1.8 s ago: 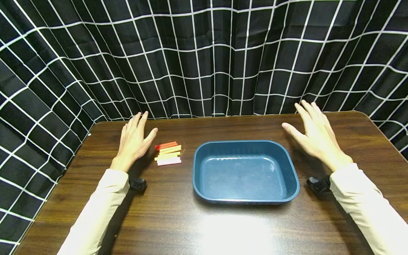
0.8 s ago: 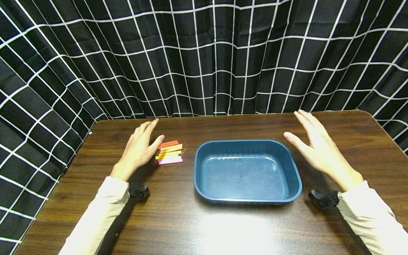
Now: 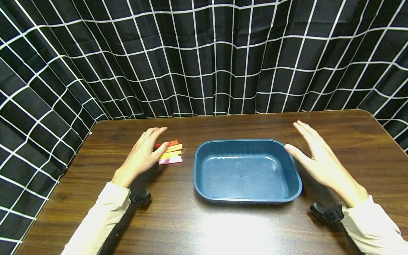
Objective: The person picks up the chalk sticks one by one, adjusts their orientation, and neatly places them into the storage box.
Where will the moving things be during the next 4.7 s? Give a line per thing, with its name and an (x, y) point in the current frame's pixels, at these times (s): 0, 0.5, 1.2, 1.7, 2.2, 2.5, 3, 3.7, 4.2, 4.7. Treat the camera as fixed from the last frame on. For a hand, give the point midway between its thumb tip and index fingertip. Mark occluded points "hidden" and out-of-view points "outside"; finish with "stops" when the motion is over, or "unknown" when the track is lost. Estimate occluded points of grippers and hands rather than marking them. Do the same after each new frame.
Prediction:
pink chalk stick: (171, 161) (171, 161) (171, 161) (171, 161) (171, 163) (171, 163) (171, 163) (170, 159) (171, 154) (174, 150)
left hand: (180, 135) (183, 142) (186, 151) (185, 158) (185, 161) (185, 161) (183, 161) (183, 156) (183, 153) (187, 149)
right hand: (291, 133) (291, 140) (288, 145) (284, 148) (281, 149) stops

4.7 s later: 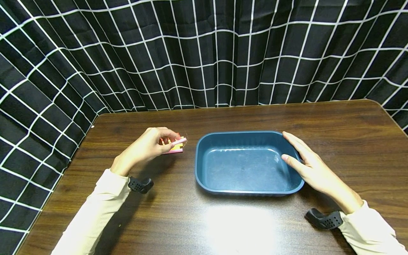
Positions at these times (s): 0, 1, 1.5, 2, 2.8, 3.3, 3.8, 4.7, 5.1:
pink chalk stick: (175, 143) (197, 139) (211, 142) (221, 143) (234, 148) (235, 150) (246, 147) (261, 148) (264, 154)
left hand: (189, 142) (209, 138) (223, 141) (232, 142) (242, 146) (244, 147) (253, 145) (268, 145) (271, 148)

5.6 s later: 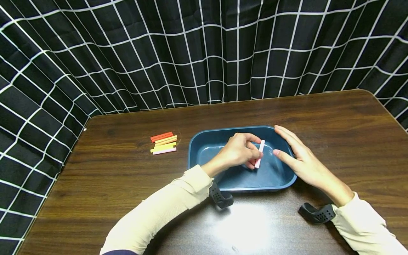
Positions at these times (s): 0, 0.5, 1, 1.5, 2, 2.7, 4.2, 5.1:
pink chalk stick: (259, 154) (261, 155) (265, 155) (274, 159) stops
left hand: (266, 148) (267, 149) (269, 149) (271, 147) (262, 141) (241, 132) (199, 133) (187, 143)

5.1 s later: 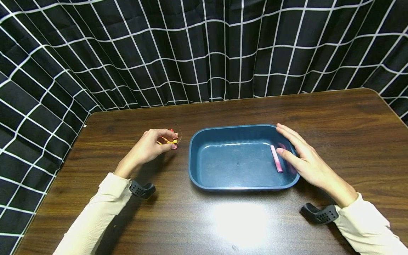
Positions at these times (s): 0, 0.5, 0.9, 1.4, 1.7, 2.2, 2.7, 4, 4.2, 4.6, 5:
pink chalk stick: (173, 147) (173, 147) (170, 150) (167, 151) (168, 152) (169, 153) (170, 151) (181, 143) (185, 142) (194, 140) (203, 140)
left hand: (188, 141) (184, 144) (184, 148) (184, 149) (183, 150) (182, 150) (182, 148) (196, 137) (199, 136) (208, 134) (215, 135)

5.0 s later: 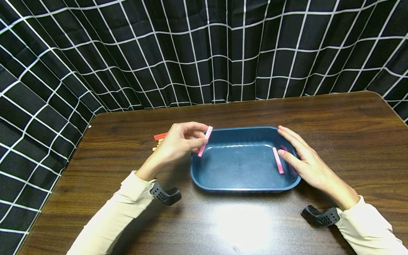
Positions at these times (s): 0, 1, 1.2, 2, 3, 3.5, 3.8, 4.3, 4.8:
pink chalk stick: (205, 141) (230, 145) (235, 145) (250, 149) (261, 153) (260, 157) (271, 161) stops
left hand: (217, 136) (239, 140) (243, 140) (256, 143) (266, 146) (264, 149) (264, 150) (265, 150) (256, 145)

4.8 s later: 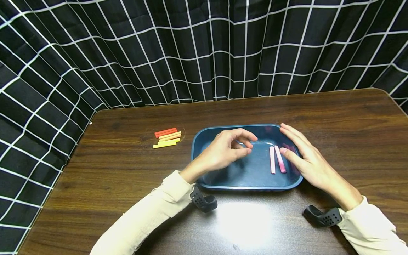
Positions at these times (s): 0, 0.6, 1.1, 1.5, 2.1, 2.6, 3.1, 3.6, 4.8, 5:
yellow chalk stick: (164, 145) (164, 145) (164, 145) (164, 145) (164, 145) (164, 145) (169, 147) (170, 147) (178, 142) (182, 141)
left hand: (258, 144) (232, 130) (211, 129) (197, 129) (185, 135) (181, 142) (180, 147) (181, 147) (190, 141) (193, 139)

